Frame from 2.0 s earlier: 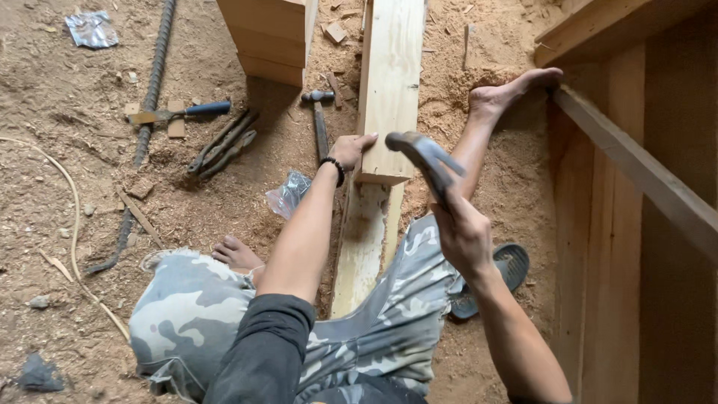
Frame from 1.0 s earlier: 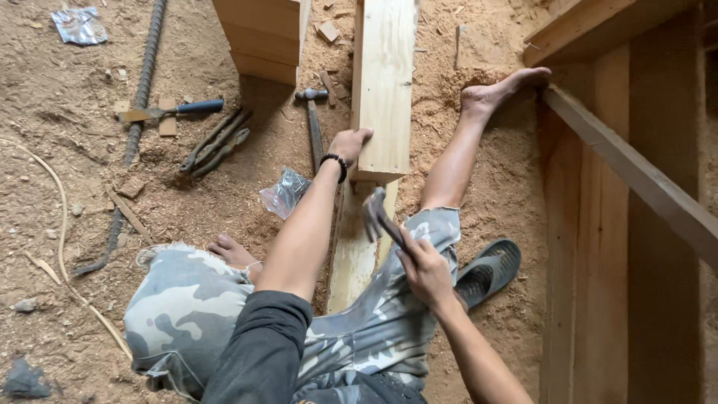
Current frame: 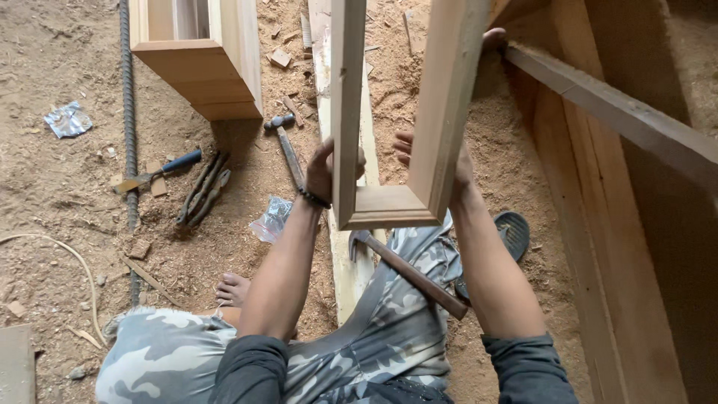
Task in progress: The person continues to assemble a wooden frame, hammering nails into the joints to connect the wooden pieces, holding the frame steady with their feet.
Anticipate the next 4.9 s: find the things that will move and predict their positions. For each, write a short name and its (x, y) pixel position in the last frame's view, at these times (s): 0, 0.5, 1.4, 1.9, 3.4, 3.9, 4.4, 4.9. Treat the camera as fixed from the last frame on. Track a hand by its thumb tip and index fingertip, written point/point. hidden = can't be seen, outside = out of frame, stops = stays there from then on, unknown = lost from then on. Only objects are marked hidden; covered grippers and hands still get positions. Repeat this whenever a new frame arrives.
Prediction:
claw hammer with wooden handle: (402, 267) (402, 267) (402, 267) (402, 267) (402, 267) (367, 237) (394, 247) (413, 221)
rectangular wooden frame: (398, 107) (403, 130) (387, 123) (325, 81) (323, 104) stops
small steel nail: hidden hidden hidden hidden (373, 162) (344, 154) (357, 171) (356, 171)
left hand: (333, 145)/(354, 161) (331, 153)/(363, 179) (300, 120)/(318, 133) (260, 128)/(276, 132) (350, 159)/(364, 167) (347, 161)/(345, 159) (358, 177)/(358, 173) (359, 176)/(359, 174)
right hand: (444, 127)/(424, 114) (473, 184)/(420, 170) (427, 156)/(418, 153) (332, 129)/(346, 140) (377, 176)/(377, 180) (363, 244)/(372, 230) (373, 262)/(372, 243) (415, 238)/(411, 214)

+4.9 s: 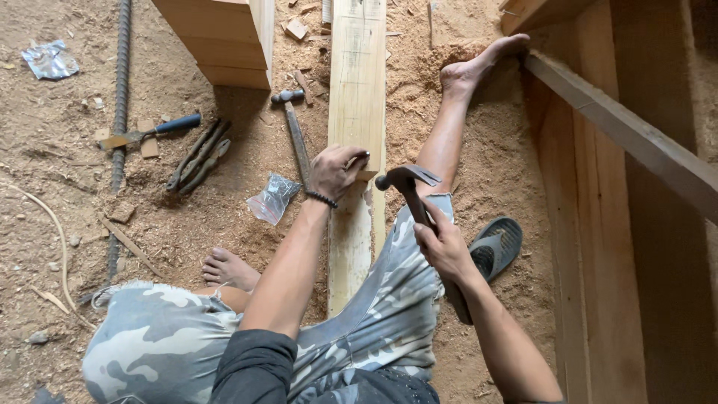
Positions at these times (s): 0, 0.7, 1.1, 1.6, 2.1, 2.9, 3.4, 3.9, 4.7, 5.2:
claw hammer with wooden handle: (420, 213) (416, 173) (417, 175) (418, 163) (397, 175) (519, 170) (420, 177) (402, 181) (395, 247) (404, 254)
handful of nails: hidden hidden hidden hidden hidden hidden hidden hidden (322, 138) (396, 149)
left hand: (370, 161)/(372, 159) (372, 164)/(373, 162) (372, 165)/(373, 162) (350, 132)/(340, 142) (356, 138)/(345, 154) (359, 137)/(347, 153) (357, 136)/(345, 153) (358, 138)/(345, 154) (318, 127)/(317, 120) (391, 130)/(414, 125)
right hand: (422, 231)/(420, 206) (411, 206)/(411, 188) (410, 205)/(409, 190) (413, 196)/(413, 175) (408, 200)/(403, 174) (415, 202)/(408, 176) (412, 201)/(411, 195) (405, 205)/(404, 182) (385, 248)/(385, 247) (406, 167)/(412, 162)

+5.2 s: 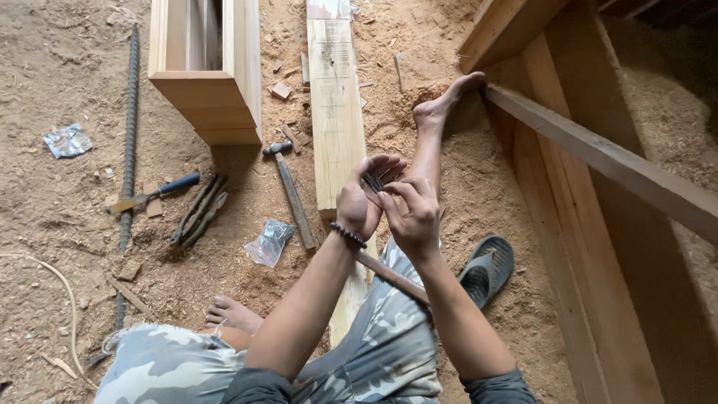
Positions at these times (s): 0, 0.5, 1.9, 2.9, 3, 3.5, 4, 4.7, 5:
claw hammer with wooden handle: (389, 276) (389, 276) (377, 255) (343, 204) (346, 202) (343, 199) (366, 188) (390, 203) (368, 199)
rectangular wooden frame: (338, 117) (338, 117) (338, 117) (338, 117) (338, 117) (330, 127) stops
left hand: (367, 168)/(387, 161) (359, 175)/(383, 171) (329, 198)/(328, 198) (335, 204)/(334, 204) (334, 202)/(333, 203) (343, 171)/(338, 189) (339, 172)/(331, 188) (336, 171)/(336, 187) (338, 174)/(338, 188)
right hand: (381, 197)/(387, 193) (387, 194)/(385, 193) (382, 271)/(383, 270) (372, 228)/(363, 200) (374, 226)/(367, 197) (375, 228)/(368, 199) (393, 222)/(391, 191) (394, 225)/(393, 230) (390, 226)/(388, 213)

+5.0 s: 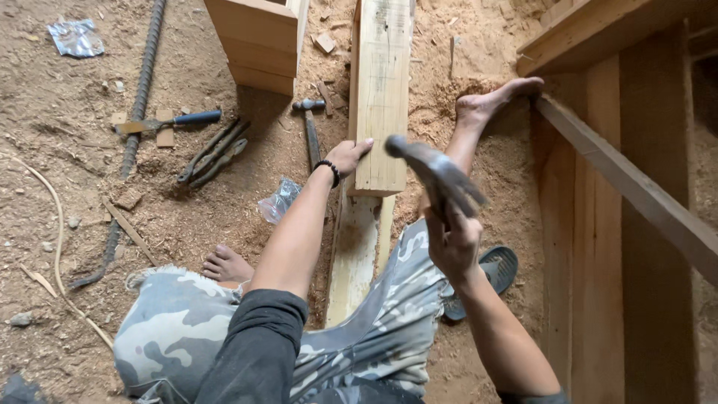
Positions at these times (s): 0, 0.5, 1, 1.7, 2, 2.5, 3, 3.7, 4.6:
claw hammer with wooden handle: (438, 189) (397, 200) (414, 211) (460, 224) (495, 221) (509, 222) (448, 209) (415, 193) (393, 183)
rectangular wooden frame: (380, 94) (379, 97) (381, 127) (385, 92) (415, 83) (432, 81) (393, 124) (404, 119) (404, 119)
left hand: (377, 147)/(368, 160) (379, 149)/(366, 165) (311, 199)/(319, 199) (384, 137)/(372, 122) (433, 110)/(418, 81) (427, 111)/(417, 99) (383, 128)/(365, 112) (310, 215)/(310, 210) (353, 150)/(353, 143)
right hand: (432, 216)/(432, 202) (405, 230)/(404, 207) (405, 230)/(413, 208) (453, 235)/(457, 222) (486, 225)/(494, 212) (499, 227)/(512, 215) (443, 218)/(453, 197) (410, 213)/(419, 190) (379, 218)/(399, 184)

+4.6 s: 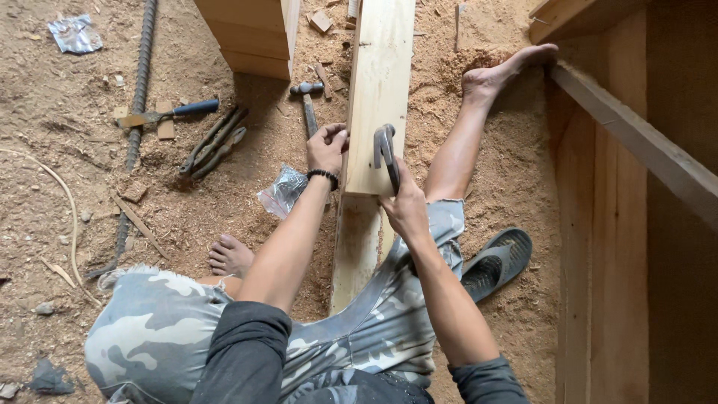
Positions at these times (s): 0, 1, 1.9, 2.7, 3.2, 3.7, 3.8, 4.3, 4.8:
claw hammer with wooden handle: (390, 165) (443, 198) (421, 171) (595, 174) (601, 173) (533, 157) (609, 228) (524, 192) (415, 193)
rectangular wooden frame: (379, 94) (379, 94) (379, 94) (372, 76) (370, 74) (375, 69) (375, 70) (377, 70) (381, 90)
left hand: (348, 132)/(348, 125) (392, 154)/(391, 146) (391, 157)/(394, 152) (375, 132)/(353, 117) (373, 134)/(360, 121) (375, 129)/(364, 119) (372, 130)/(364, 123) (367, 122)/(367, 129) (337, 133)/(338, 142)
right hand: (377, 203)/(396, 166) (434, 214)/(433, 202) (423, 207)/(428, 172) (542, 203)/(603, 173) (552, 206)/(576, 189) (497, 192)/(524, 161) (556, 238)/(558, 199) (483, 206)/(499, 190) (408, 211)/(417, 190)

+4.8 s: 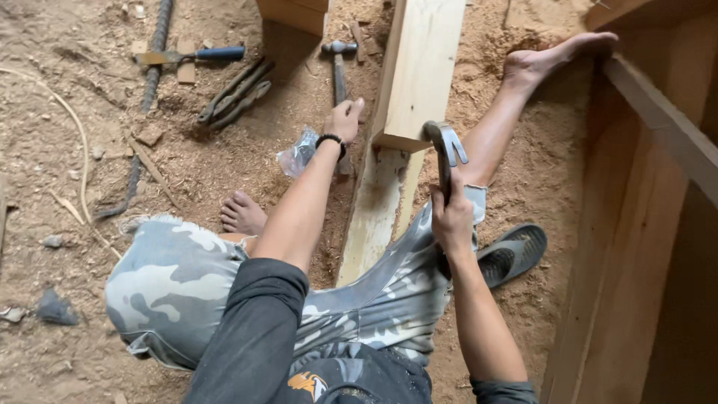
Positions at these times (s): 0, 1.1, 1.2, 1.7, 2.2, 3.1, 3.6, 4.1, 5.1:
claw hammer with wooden handle: (445, 174) (439, 170) (438, 174) (437, 173) (437, 178) (424, 183) (423, 180) (424, 180) (433, 179)
left hand: (369, 100)/(368, 110) (326, 138)/(329, 129) (339, 119)/(342, 108) (405, 119)/(401, 115) (401, 123)/(399, 120) (328, 174)/(327, 172) (326, 171)/(327, 173) (340, 137)/(342, 133) (405, 124)/(402, 119)
right hand: (435, 192)/(448, 171) (428, 192)/(439, 175) (427, 194)/(437, 175) (423, 194)/(435, 177) (423, 198)/(436, 184) (411, 210)/(426, 205) (412, 209)/(429, 206) (411, 210)/(428, 196) (421, 209)/(431, 196)

